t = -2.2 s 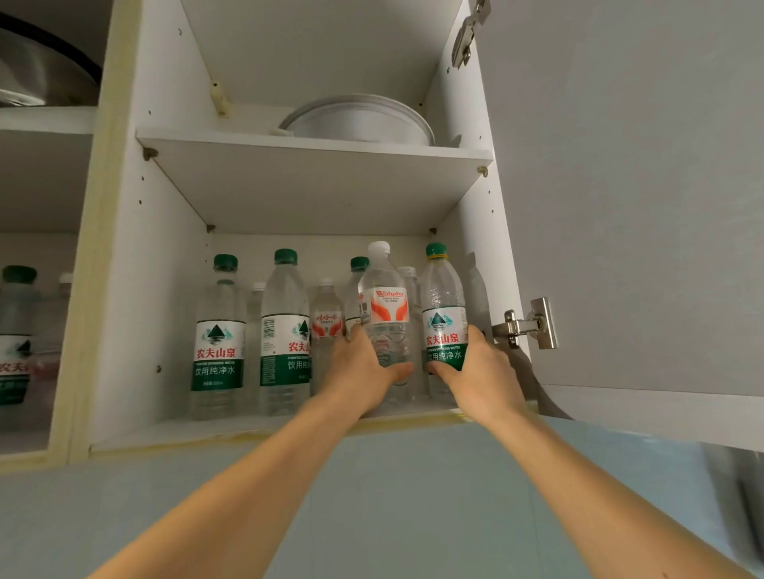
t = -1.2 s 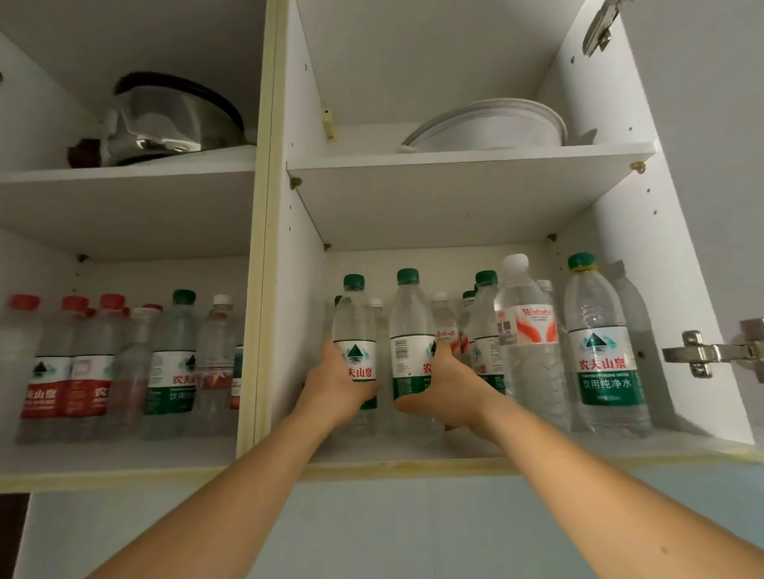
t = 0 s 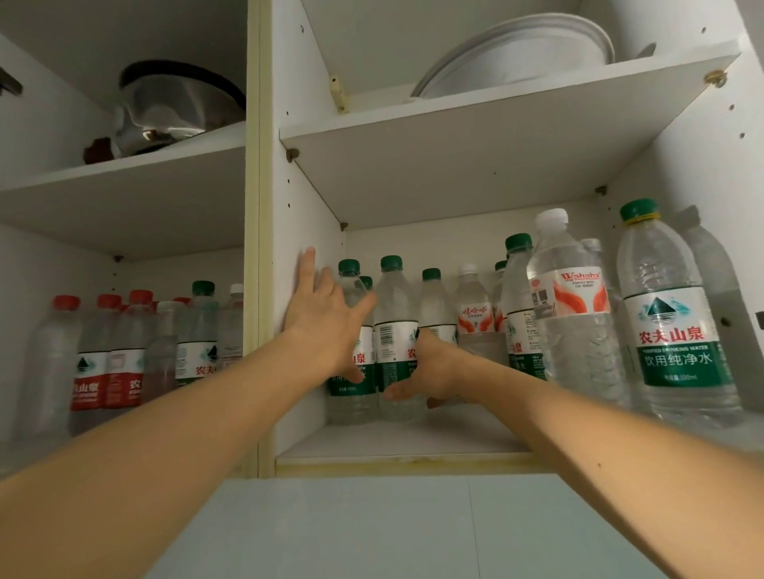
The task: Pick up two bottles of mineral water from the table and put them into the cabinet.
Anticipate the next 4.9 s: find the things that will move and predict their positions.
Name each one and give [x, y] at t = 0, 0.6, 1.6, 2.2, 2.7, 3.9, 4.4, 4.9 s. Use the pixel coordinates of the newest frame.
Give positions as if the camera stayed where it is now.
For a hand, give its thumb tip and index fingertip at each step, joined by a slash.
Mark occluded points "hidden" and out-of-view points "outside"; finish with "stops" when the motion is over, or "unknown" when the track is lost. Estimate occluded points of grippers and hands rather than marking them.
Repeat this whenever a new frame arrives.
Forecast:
green-capped water bottle: [523, 322] [523, 322] [523, 322] [527, 327] [536, 326] [443, 335] stops
white-capped bottle with red and white label: [573, 313] [573, 313] [578, 321] [582, 318] [609, 313] [519, 325] [485, 330] [485, 331]
left hand: [368, 373]/[373, 280] [375, 361]/[359, 282] [521, 300]/[494, 289] [534, 332]/[529, 317] [550, 336]/[533, 317] [473, 353]/[455, 268] [469, 350]/[442, 267] [464, 361]/[443, 273]
right hand: [387, 395]/[403, 352] [380, 393]/[394, 356] [562, 354]/[584, 275] [563, 362]/[591, 273] [594, 359]/[627, 270] [520, 376]/[530, 280] [489, 371]/[502, 305] [489, 374]/[499, 327]

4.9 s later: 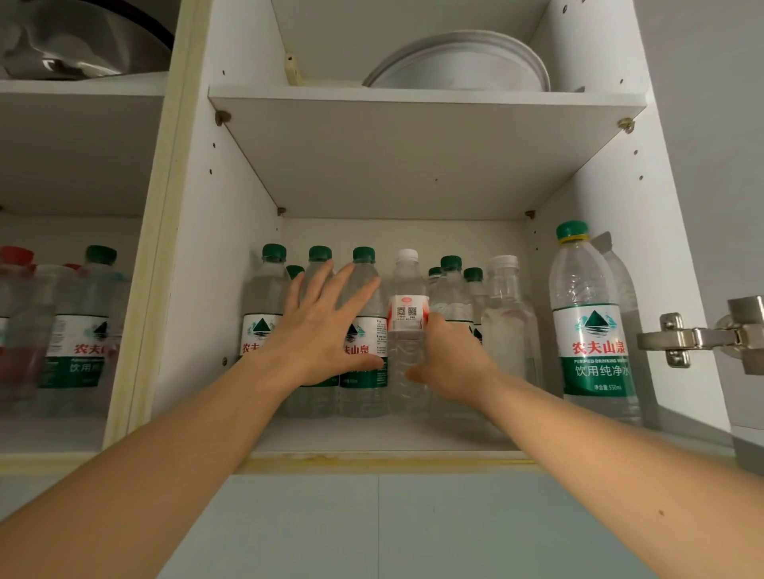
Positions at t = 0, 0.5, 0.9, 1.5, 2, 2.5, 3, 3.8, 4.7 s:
green-capped bottle with yellow neck ring: [590, 325] [590, 325] [593, 316] [577, 326] [587, 320] [578, 328] [581, 322] [579, 325] [573, 324]
clear unlabelled bottle with white cap: [510, 332] [510, 332] [510, 332] [512, 337] [526, 341] [526, 339] [525, 337] [525, 337] [502, 341]
green-capped water bottle: [451, 316] [451, 316] [451, 316] [451, 316] [451, 316] [451, 316] [451, 316] [470, 333] [453, 337]
left hand: [383, 360]/[373, 269] [391, 356]/[372, 270] [503, 326]/[466, 245] [523, 361]/[493, 317] [541, 359]/[509, 319] [541, 359]/[518, 322] [479, 266]/[458, 224] [466, 249]/[464, 254] [520, 269]/[503, 247]
right hand: [407, 375]/[422, 330] [430, 328]/[438, 299] [564, 370]/[574, 294] [582, 386]/[582, 291] [606, 383]/[584, 297] [612, 388]/[578, 333] [540, 392]/[544, 313] [553, 392]/[525, 335] [575, 392]/[559, 323]

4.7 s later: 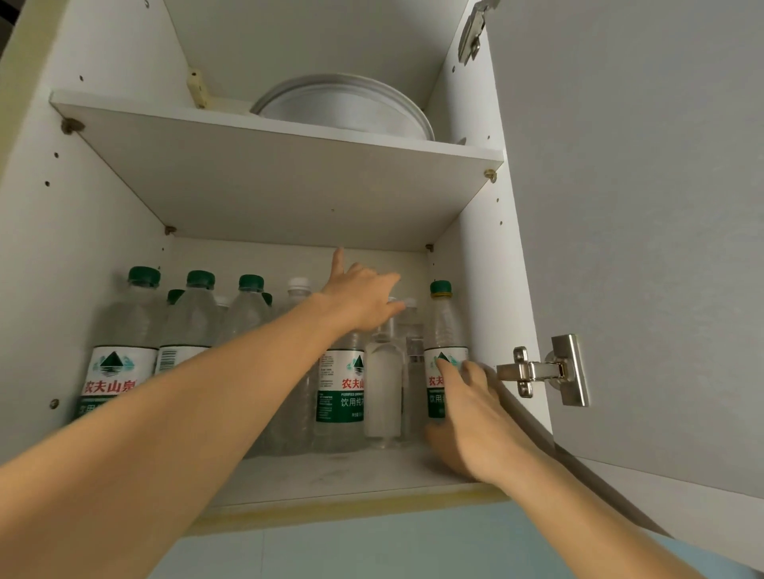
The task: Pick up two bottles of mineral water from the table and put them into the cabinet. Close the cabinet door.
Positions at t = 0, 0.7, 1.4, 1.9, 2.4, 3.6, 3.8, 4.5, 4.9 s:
green-capped bottle with yellow neck ring: [445, 356] [444, 361] [437, 362] [429, 361] [429, 360] [429, 360] [429, 360] hidden hidden
left hand: [407, 301]/[397, 278] [404, 301]/[391, 313] [442, 278]/[430, 291] [439, 281]/[431, 286] [349, 254]/[362, 263] unknown
right hand: [446, 423]/[437, 354] [441, 410]/[446, 372] [432, 414]/[440, 383] [420, 427]/[427, 394] [462, 427]/[457, 358] unknown

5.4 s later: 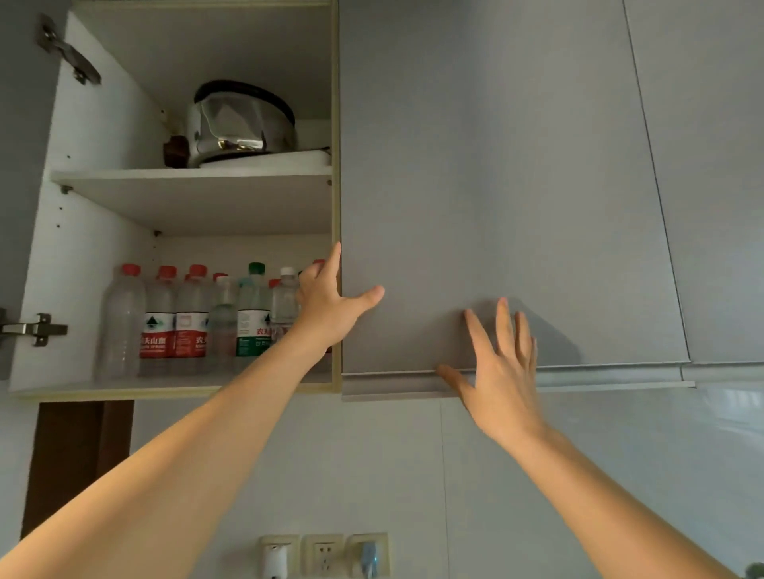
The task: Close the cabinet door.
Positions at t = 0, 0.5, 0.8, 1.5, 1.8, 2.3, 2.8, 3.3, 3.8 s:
grey cabinet door: [501, 179] [510, 206] [467, 190] stops
grey cabinet door: [21, 167] [21, 167] [21, 167] [21, 167] outside [34, 135] [165, 186] [172, 196] [152, 211]
left hand: [383, 286]/[337, 242] [383, 303]/[337, 250] [350, 295]/[315, 252] unknown
right hand: [441, 363]/[469, 312] [440, 367]/[463, 319] [403, 345]/[414, 313] unknown

